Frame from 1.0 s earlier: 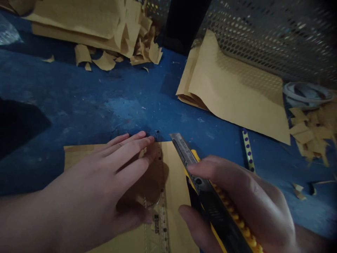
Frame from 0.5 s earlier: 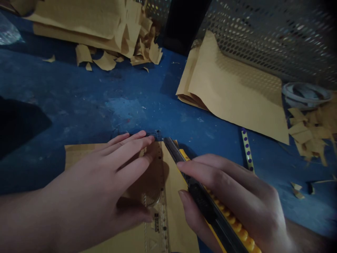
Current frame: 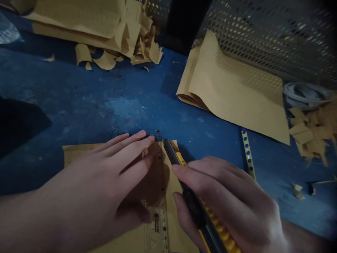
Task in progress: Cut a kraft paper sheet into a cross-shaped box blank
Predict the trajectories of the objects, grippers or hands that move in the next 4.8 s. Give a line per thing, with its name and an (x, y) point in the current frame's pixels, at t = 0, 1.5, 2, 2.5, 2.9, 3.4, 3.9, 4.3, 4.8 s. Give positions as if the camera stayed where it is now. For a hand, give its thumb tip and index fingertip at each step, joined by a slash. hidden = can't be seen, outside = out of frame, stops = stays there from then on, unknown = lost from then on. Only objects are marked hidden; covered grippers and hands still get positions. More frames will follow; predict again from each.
yellow and black utility knife: (196, 207) hidden (181, 206) (205, 212) (212, 206) outside outside outside outside
clear plastic ruler: (156, 204) hidden hidden (158, 203) (163, 213) (155, 210) (161, 193) (175, 197) (170, 200)
notched kraft paper sheet: (129, 232) (129, 232) (129, 232) (129, 232) (129, 232) outside (108, 242) outside (122, 232)

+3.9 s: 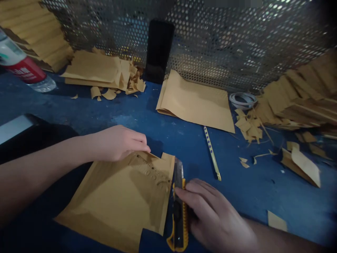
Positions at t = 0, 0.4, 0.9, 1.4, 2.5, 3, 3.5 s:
yellow and black utility knife: (179, 209) (192, 198) (197, 193) (198, 190) stops
clear plastic ruler: (153, 173) (162, 174) (162, 184) (163, 184) stops
notched kraft paper sheet: (121, 197) (133, 213) (126, 199) stops
left hand: (140, 156)/(147, 149) (148, 183)/(160, 174) (150, 220)/(159, 190) (150, 220)/(160, 188) (152, 221)/(161, 188) (152, 222)/(161, 188) (152, 225)/(160, 191)
right hand: (191, 197)/(174, 192) (204, 193)/(189, 183) (202, 183)/(191, 175) (200, 181)/(193, 175) (201, 180)/(194, 175) stops

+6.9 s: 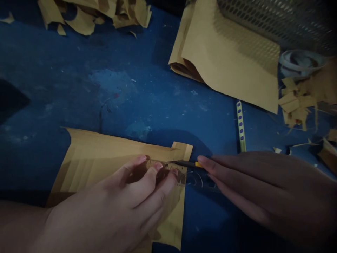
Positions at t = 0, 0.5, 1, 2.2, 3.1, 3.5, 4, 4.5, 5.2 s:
yellow and black utility knife: hidden (197, 167) (220, 172) (235, 190) (225, 182) (220, 182) (219, 185) (204, 180) (242, 181)
notched kraft paper sheet: (117, 190) (117, 190) (117, 190) (117, 190) (117, 190) (117, 190) (117, 190) (120, 193) (166, 187)
small kraft paper corner offcut: hidden hidden (180, 153) (174, 175) hidden hidden hidden hidden hidden
left hand: (150, 217)/(175, 184) (148, 230)/(170, 189) (157, 223)/(172, 185) (156, 228)/(170, 216) (104, 66)/(97, 39) (107, 27)/outside (131, 68)/(132, 44) (125, 156)/(125, 136) (173, 150)/(172, 131)

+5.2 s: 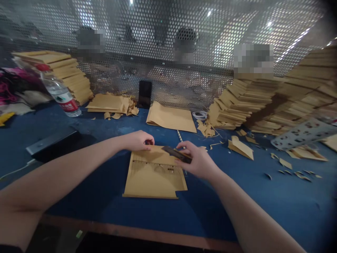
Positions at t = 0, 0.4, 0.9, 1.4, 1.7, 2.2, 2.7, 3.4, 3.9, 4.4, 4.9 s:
yellow and black utility knife: (179, 155) (175, 150) (155, 145) (159, 150) stops
clear plastic ruler: (155, 167) (158, 169) (149, 163) (150, 164) stops
notched kraft paper sheet: (154, 174) (158, 176) (161, 175) stops
left hand: (153, 151)/(153, 145) (149, 179)/(153, 169) (141, 190)/(146, 165) (142, 184)/(146, 165) (140, 183)/(145, 169) (140, 181)/(143, 169) (140, 181)/(143, 168) (141, 183)/(144, 168) stops
right hand: (173, 159)/(173, 151) (167, 152)/(167, 147) (151, 158)/(150, 142) (156, 158)/(151, 147) (158, 156)/(153, 146) (155, 154)/(154, 147) (156, 154)/(155, 147) (159, 152)/(157, 149) (157, 149)/(156, 149) (155, 147)/(155, 148) (157, 151)/(156, 149)

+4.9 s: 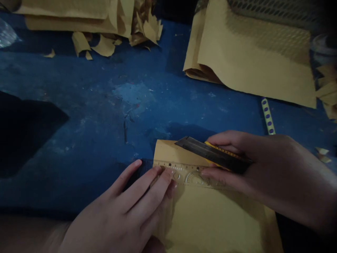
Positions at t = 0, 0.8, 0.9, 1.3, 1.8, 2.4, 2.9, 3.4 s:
yellow and black utility knife: (215, 154) (215, 154) (216, 154) (214, 154) (213, 153) (212, 154) (222, 169) (186, 161)
left hand: (167, 228)/(174, 186) (168, 228)/(174, 185) (168, 228)/(174, 186) (168, 228)/(174, 185) (170, 234)/(174, 187) (173, 251)/(178, 187) (171, 246)/(176, 188) (173, 242)/(176, 194)
right hand: (208, 157)/(199, 147) (208, 156)/(201, 147) (209, 155)/(201, 147) (208, 158)/(200, 147) (208, 161)/(201, 148) (204, 163)/(201, 151) (234, 171)/(211, 155) (210, 166)/(181, 163)

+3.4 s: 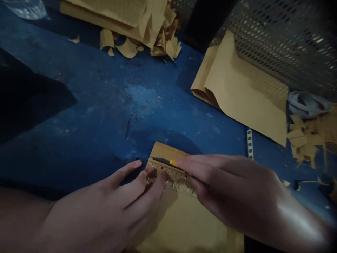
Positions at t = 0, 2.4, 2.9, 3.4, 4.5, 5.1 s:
yellow and black utility knife: (178, 167) hidden hidden (208, 152) (206, 149) (206, 148)
clear plastic ruler: (174, 180) (175, 183) (175, 183) hidden (155, 190) (154, 184)
left hand: (151, 242)/(162, 196) outside/(161, 203) (146, 251)/(159, 202) unknown

